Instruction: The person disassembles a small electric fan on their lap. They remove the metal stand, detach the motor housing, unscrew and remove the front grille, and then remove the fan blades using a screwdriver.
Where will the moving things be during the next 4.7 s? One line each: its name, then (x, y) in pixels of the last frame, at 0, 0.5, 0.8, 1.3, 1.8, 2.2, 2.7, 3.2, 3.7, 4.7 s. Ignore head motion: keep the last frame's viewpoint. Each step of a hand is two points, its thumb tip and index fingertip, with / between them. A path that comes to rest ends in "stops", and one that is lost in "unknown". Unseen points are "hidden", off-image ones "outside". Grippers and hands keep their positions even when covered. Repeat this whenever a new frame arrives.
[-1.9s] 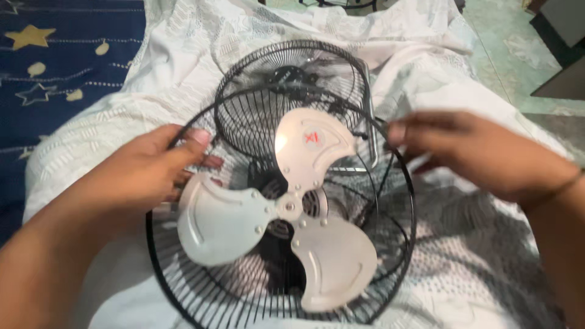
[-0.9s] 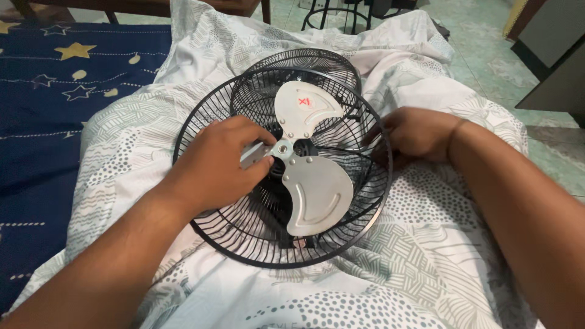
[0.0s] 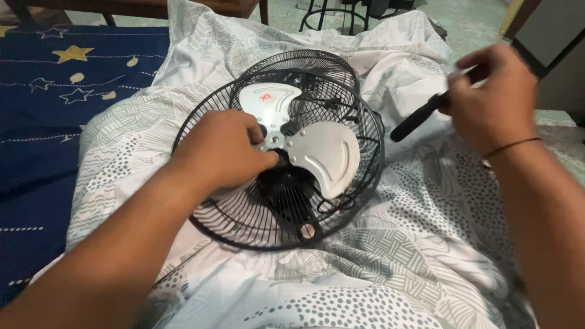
silver three-blade fan propeller: (275, 140) (290, 154) (290, 156) (293, 152) (286, 153) (286, 154) (289, 157) (285, 157) (283, 161) (285, 169)
black fan motor with rear wire grille: (279, 164) (288, 173) (287, 174) (291, 169) (287, 172) (284, 173) (290, 184) (288, 183) (293, 187) (290, 194)
black-handled screwdriver: (431, 107) (447, 173) (417, 200) (384, 195) (409, 215) (401, 181) (413, 139) (394, 131) (402, 133) (341, 177)
left hand: (269, 160)/(253, 143) (295, 169)/(276, 153) (293, 167)/(273, 159) (280, 163)/(266, 151) (275, 164)/(259, 143) (195, 146)/(183, 132) (183, 176)/(181, 194) (267, 215)/(264, 158) (290, 215)/(267, 174) (306, 223)/(275, 171)
right hand: (450, 79)/(457, 70) (437, 125)/(421, 126) (406, 167)/(392, 151) (382, 185)/(369, 160) (369, 186)/(377, 170) (377, 177)/(389, 171) (381, 140)/(377, 143) (366, 132)/(358, 128) (371, 120)/(370, 120) (347, 194)/(339, 186)

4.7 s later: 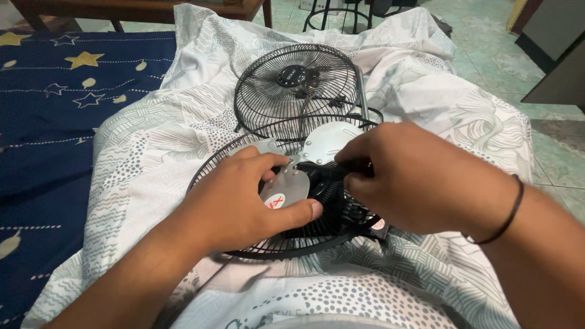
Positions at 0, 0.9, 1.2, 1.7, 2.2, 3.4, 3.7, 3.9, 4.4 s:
black-handled screwdriver: (347, 169) (342, 174) stops
left hand: (314, 214)/(283, 165) (302, 224)/(292, 160) (299, 226)/(290, 162) (293, 224)/(286, 161) (275, 222)/(289, 160) (268, 221)/(287, 158) (272, 224)/(289, 161) (280, 226)/(288, 162) (284, 226)/(285, 160)
right hand: (354, 186)/(346, 178) (342, 192)/(337, 177) (344, 193)/(329, 172) (347, 195)/(330, 184) (345, 194)/(332, 162) (342, 192)/(320, 153) (346, 196)/(347, 175) (347, 191)/(339, 164) (351, 199)/(346, 181)

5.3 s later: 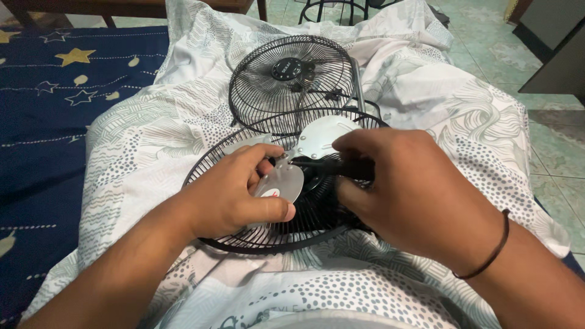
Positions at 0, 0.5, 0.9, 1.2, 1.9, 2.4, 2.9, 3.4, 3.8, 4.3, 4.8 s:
silver three-blade fan propeller: (288, 155) (288, 156) (289, 156) (291, 156) (290, 154) (287, 154) (287, 152) (286, 150) (287, 148) (284, 146) (282, 145)
black-handled screwdriver: (340, 166) (338, 171) (342, 177) (344, 174) (344, 169) (348, 169) (359, 168) (357, 155) (358, 150) (356, 151) (352, 153)
left hand: (285, 216)/(278, 155) (286, 217)/(279, 148) (287, 217)/(279, 154) (287, 218)/(280, 156) (285, 215)/(281, 154) (282, 149)/(278, 145) (286, 154)/(281, 159) (285, 149)/(277, 156) (283, 147)/(278, 154) (279, 145)/(279, 149) (280, 143)/(279, 148)
right hand: (339, 183)/(339, 154) (337, 189)/(332, 159) (346, 201)/(329, 155) (346, 195)/(336, 155) (345, 177)/(340, 154) (348, 183)/(342, 153) (349, 185)/(342, 149) (362, 166)/(347, 135) (367, 160)/(353, 122) (366, 161)/(352, 115) (360, 167)/(350, 124)

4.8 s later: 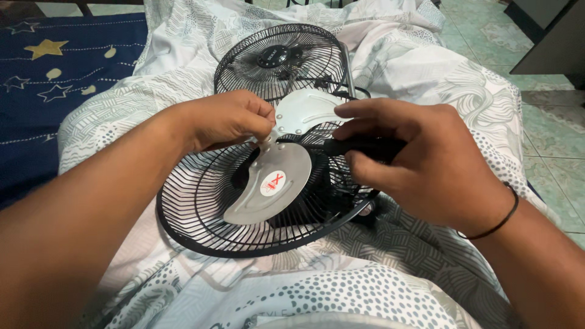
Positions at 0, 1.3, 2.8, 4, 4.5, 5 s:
silver three-blade fan propeller: (271, 139) (271, 137) (266, 138) (264, 135) (269, 84) (225, 98)
black fan motor with rear wire grille: (272, 176) (272, 177) (266, 179) (265, 172) (270, 170) (272, 162)
black-handled screwdriver: (343, 146) (342, 148) (336, 154) (334, 162) (338, 178) (337, 173)
left hand: (268, 137)/(267, 142) (266, 135)/(267, 138) (259, 138)/(262, 138) (258, 130)/(260, 133) (264, 76)/(266, 87) (217, 99)/(221, 101)
right hand: (351, 161)/(340, 116) (351, 160)/(344, 121) (348, 175)/(336, 126) (341, 181)/(331, 148) (337, 191)/(334, 161) (338, 190)/(335, 161)

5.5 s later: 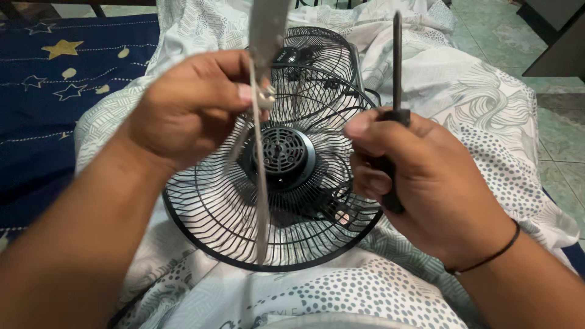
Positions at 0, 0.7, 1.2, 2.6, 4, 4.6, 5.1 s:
silver three-blade fan propeller: (261, 96) (300, 120) (295, 129) (287, 77) (289, 27) (291, 51) (292, 44)
black-handled screwdriver: (397, 119) (369, 115) (361, 118) (417, 94) (358, 39) (354, 50) (408, 51)
left hand: (244, 95)/(267, 90) (281, 127)/(308, 115) (276, 127)/(301, 115) (262, 82)/(255, 57) (239, 23)/(232, 22) (250, 59)/(243, 63) (240, 63)/(233, 53)
right hand: (361, 125)/(366, 143) (316, 130)/(316, 133) (310, 136)/(311, 127) (385, 103)/(383, 101) (343, 44)/(344, 50) (339, 53)/(341, 62) (398, 41)/(388, 52)

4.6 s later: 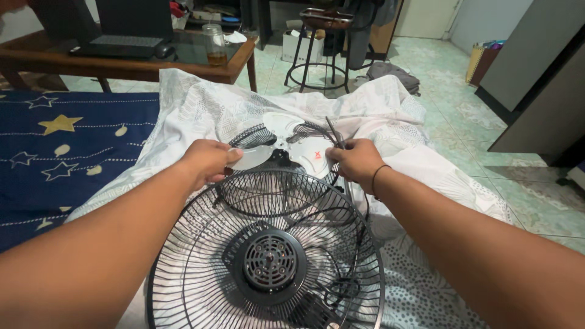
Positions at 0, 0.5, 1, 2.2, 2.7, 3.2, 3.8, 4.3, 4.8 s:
black fan motor with rear wire grille: (269, 262) (269, 262) (262, 255) (274, 266) (275, 265) (276, 257) (279, 256) (283, 265) (286, 269)
black-handled screwdriver: (343, 148) (396, 172) (361, 269) outside (337, 326) (349, 311) (388, 317) outside outside
left hand: (241, 151)/(234, 152) (227, 184)/(221, 170) (279, 316)/(249, 240) outside/(267, 278) outside/(277, 275) (197, 259)/(189, 244) (144, 275)/(199, 234) (158, 263)/(193, 261) (165, 268)/(220, 246)
right hand: (328, 151)/(331, 157) (386, 162)/(377, 169) (369, 294)/(370, 255) (331, 326)/(357, 309) (311, 324)/(343, 308) (330, 312)/(356, 291) (397, 309)/(415, 289) outside/(415, 295) (386, 327)/(402, 289)

